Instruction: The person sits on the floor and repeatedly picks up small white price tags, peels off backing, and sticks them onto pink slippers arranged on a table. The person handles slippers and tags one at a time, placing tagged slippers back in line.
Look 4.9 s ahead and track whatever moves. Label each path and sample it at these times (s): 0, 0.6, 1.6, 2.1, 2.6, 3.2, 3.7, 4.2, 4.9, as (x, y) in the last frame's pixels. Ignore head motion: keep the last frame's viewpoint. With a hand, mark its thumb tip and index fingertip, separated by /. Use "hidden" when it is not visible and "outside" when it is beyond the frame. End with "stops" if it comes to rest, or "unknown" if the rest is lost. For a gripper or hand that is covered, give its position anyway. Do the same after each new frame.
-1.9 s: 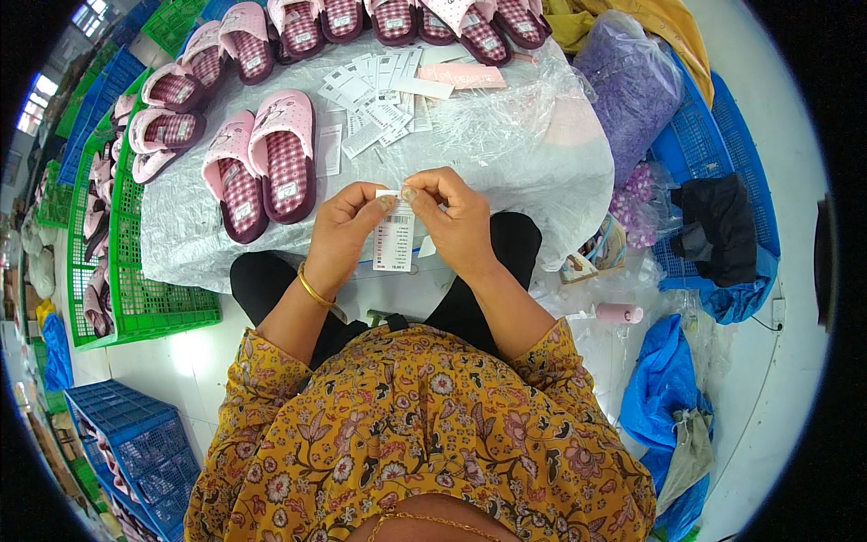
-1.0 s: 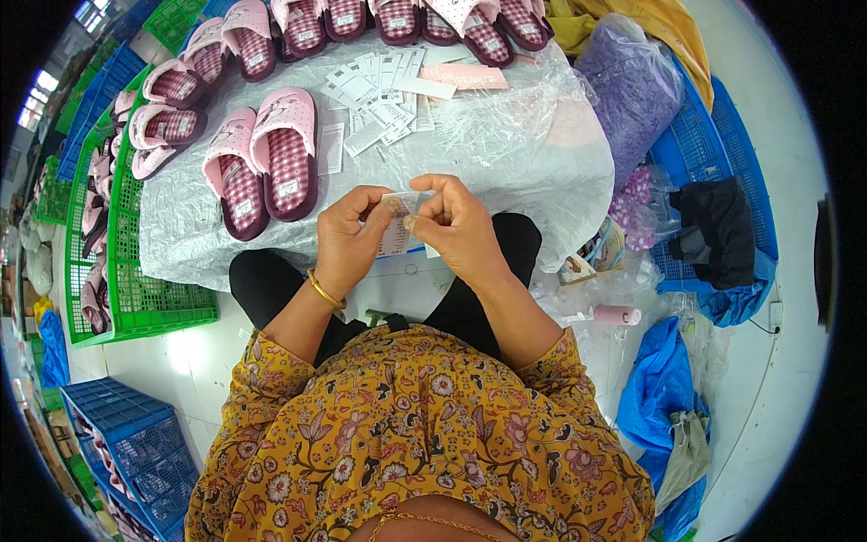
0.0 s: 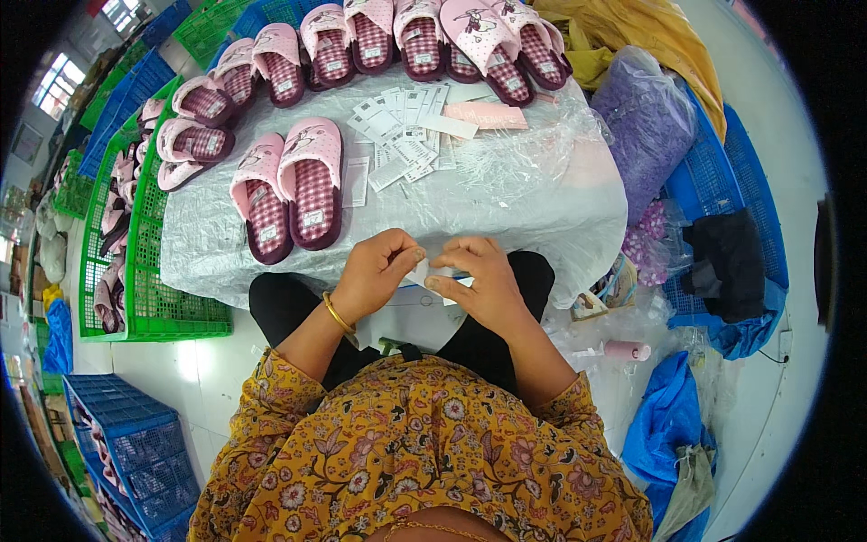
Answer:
folded white price tag: (419, 272) (425, 287) (430, 281) (435, 272) (436, 273) (440, 274) (443, 275) (437, 263) (430, 271)
small white label: (355, 182) (355, 181) (409, 205) (419, 215) (430, 253) hidden hidden (461, 259) (455, 268)
small white tag with black symbols: hidden hidden hidden hidden hidden hidden (399, 129) (421, 175) (427, 190)
needle with thread: (427, 266) (440, 244) (414, 217) (414, 219) (414, 242) (424, 243) (438, 243) (442, 202) (439, 211)
left hand: (419, 256)/(414, 260) (347, 171)/(357, 157) (392, 207)/(398, 193) (401, 220)/(408, 206) (401, 240)/(398, 235) (400, 160)/(399, 145) (400, 133)/(393, 124) (406, 177)/(405, 175) (409, 195)/(409, 190)
right hand: (438, 273)/(443, 254) (445, 256)/(446, 244) (418, 226)/(429, 197) (418, 224)/(426, 204) (425, 250)/(433, 232) (430, 249)/(430, 240) (442, 248)/(444, 243) (445, 209)/(455, 189) (441, 217)/(447, 197)

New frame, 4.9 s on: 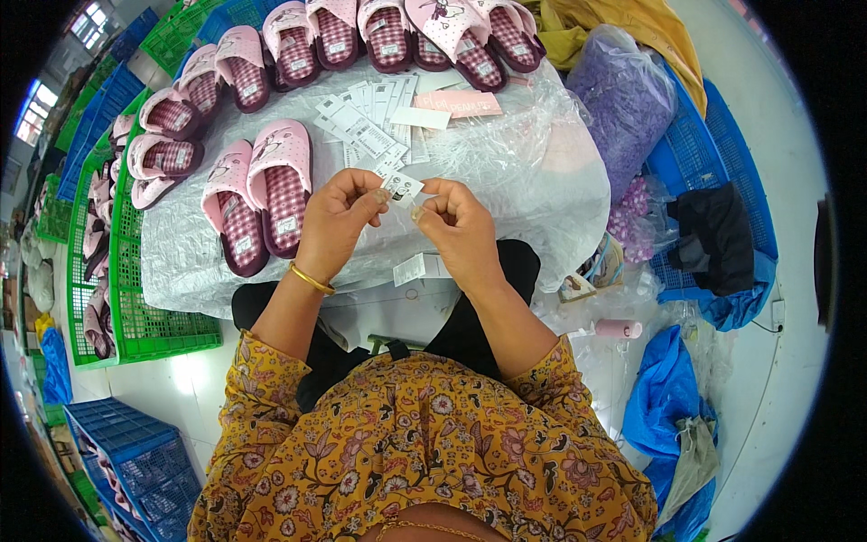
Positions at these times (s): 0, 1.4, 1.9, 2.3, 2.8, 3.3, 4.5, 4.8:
pair of pink plaid slippers: (259, 195) (262, 197) (291, 200) stops
folded white price tag: (410, 270) (362, 297) (350, 295) (334, 281) (333, 283) (334, 281) (368, 287) (369, 285)
small white label: (435, 267) (393, 291) (376, 277) (366, 276) (363, 272) (365, 271) hidden hidden
small white tag with black symbols: (401, 187) (404, 290) (386, 272) (377, 280) (374, 272) (376, 271) hidden hidden
needle with thread: (415, 207) (393, 256) (334, 223) (308, 198) (305, 204) (304, 198) (294, 213) (295, 210)
left hand: (382, 193)/(382, 189) (259, 210)/(275, 191) (279, 193)/(288, 185) (283, 200)/(289, 189) (293, 197)/(299, 189) (295, 192)/(298, 190) (271, 210)/(281, 195) (276, 208)/(283, 193)
right hand: (417, 214)/(422, 192) (395, 262)/(393, 255) (339, 232)/(342, 223) (310, 202)/(315, 189) (312, 209)/(315, 192) (310, 200)/(316, 185) (296, 219)/(299, 189) (299, 214)/(301, 201)

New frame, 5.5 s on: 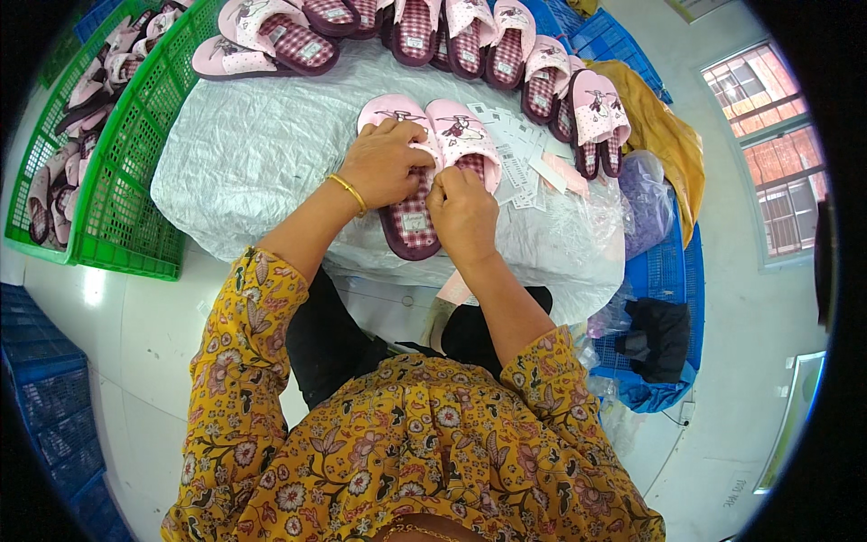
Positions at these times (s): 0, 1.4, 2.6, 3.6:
pink card tag: (455, 289) (454, 289) (459, 279) (467, 272)
needle with thread: (432, 190) (427, 181) (430, 165) (437, 180)
left hand: (412, 180)/(425, 167) (414, 177)/(426, 166) (399, 161)/(413, 155) (427, 157)/(422, 151)
right hand: (442, 184)/(442, 184) (434, 178)/(437, 179) (435, 189)/(441, 174) (478, 254)/(481, 252)

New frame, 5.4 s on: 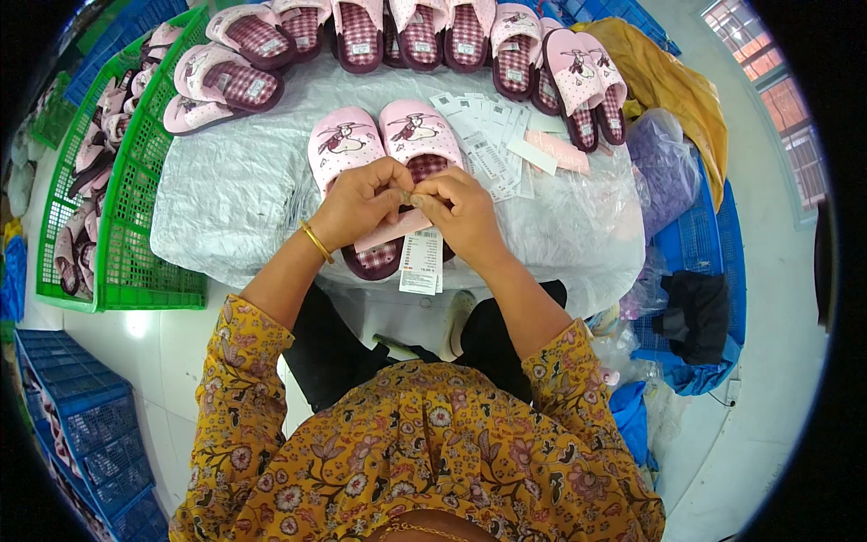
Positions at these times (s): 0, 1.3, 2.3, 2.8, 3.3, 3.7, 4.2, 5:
pair of pink plaid slippers: (387, 179) outside hidden hidden hidden hidden hidden hidden
pair of pink plaid slippers: (228, 79) (228, 79) (302, 104) (392, 171) (420, 175) stops
pink card tag: (532, 154) (532, 154) (532, 154) (525, 151) (523, 145) (484, 198) (581, 167) (584, 202)
needle with thread: (408, 198) hidden (497, 230) hidden hidden hidden hidden (543, 282)
left hand: (402, 196)/(405, 194) (310, 184)/(308, 177) (282, 83)/(284, 78) (366, 186)/(400, 162) (437, 210)/(438, 173) (485, 182)/(489, 177) (584, 155)/(579, 158) (589, 191)/(583, 196)
right hand: (417, 201)/(421, 198) outside (500, 236)/(499, 230) (526, 164)/(533, 149) (531, 160)/(537, 161) (533, 249)/(533, 244) (530, 218)/(529, 210) (547, 289)/(545, 280)

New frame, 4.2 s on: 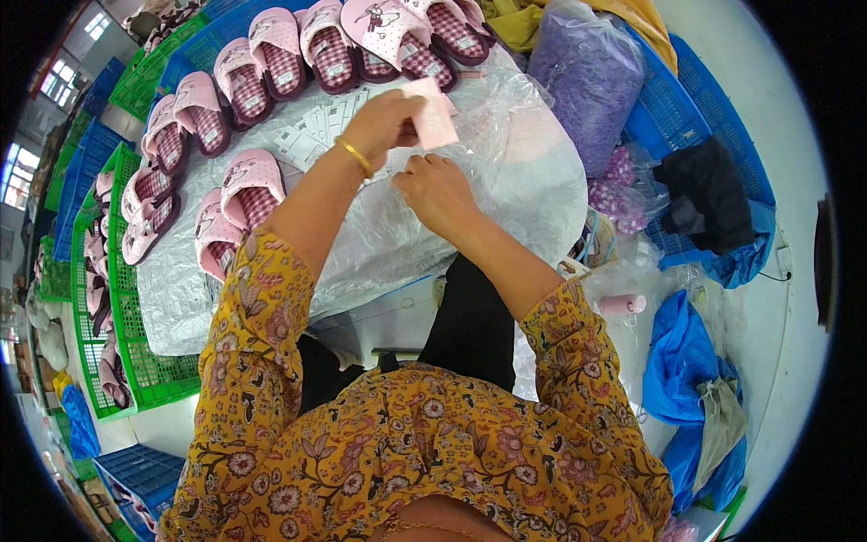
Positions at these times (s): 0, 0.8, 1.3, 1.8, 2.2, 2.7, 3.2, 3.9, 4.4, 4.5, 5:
pink card tag: (431, 112) (462, 144) (429, 179) (437, 196) (439, 204) (433, 298) (447, 299) (431, 291) (422, 281) hidden hidden
long white price tag with QR code: hidden hidden hidden hidden hidden hidden (321, 191) (325, 179) (304, 152) (285, 142) (367, 250)
needle with thread: hidden (404, 261) (461, 220) (466, 229) (468, 233) (432, 288) (419, 277) (425, 270) (422, 263) (423, 253) (381, 240)
left hand: (420, 100)/(426, 105) (457, 130)/(458, 137) (410, 172)/(421, 171) (417, 197)/(428, 189) (419, 207)/(434, 199) (431, 280)/(432, 278) (412, 279)/(409, 272) (321, 163)/(341, 151) (301, 132)/(300, 129) (285, 115)/(278, 116) (344, 206)/(334, 193)
right hand: (410, 192)/(406, 184) (410, 267)/(410, 258) (460, 225)/(462, 206) (465, 226)/(466, 217) (467, 226)/(469, 219) (445, 285)/(446, 279) (423, 284)/(426, 271) (429, 273)/(432, 268) (428, 267)/(431, 260) (426, 256)/(431, 247) (383, 245)/(386, 239)

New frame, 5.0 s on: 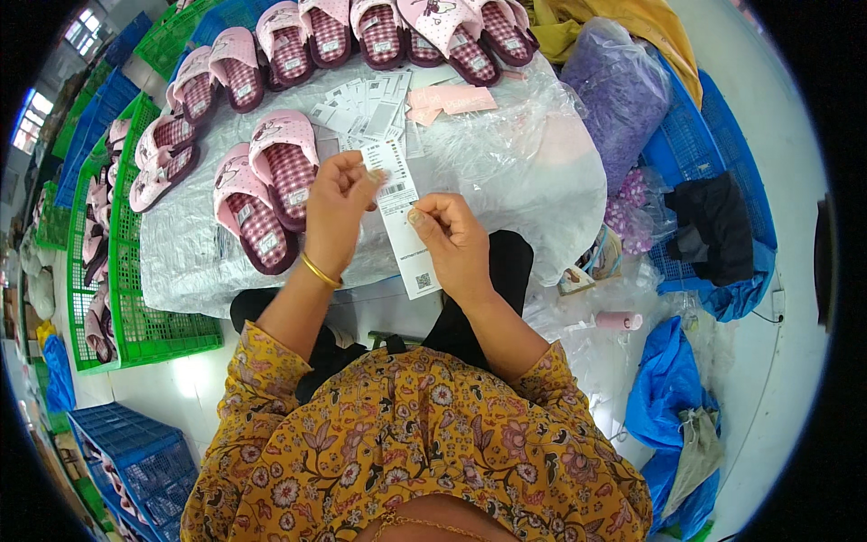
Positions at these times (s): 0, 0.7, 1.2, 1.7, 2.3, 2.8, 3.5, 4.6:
long white price tag with QR code: (401, 220) (414, 264) (406, 263) (402, 244) (380, 234) (380, 247) (384, 267) (427, 259)
needle with thread: (412, 214) (415, 226) (416, 220) (408, 217) (404, 220) (394, 236) (399, 249) (413, 237)
left hand: (380, 175)/(369, 162) (406, 249)/(403, 232) (392, 243)/(380, 223) (402, 263)/(400, 224) (375, 234)/(378, 223) (377, 238)/(384, 232) (378, 255)/(387, 248) (384, 158)/(375, 143)
right hand: (414, 220)/(416, 214) (417, 227)/(423, 220) (415, 223)/(422, 217) (412, 220)/(409, 218) (409, 227)/(409, 217) (393, 240)/(401, 219) (400, 254)/(400, 243) (422, 244)/(423, 233)

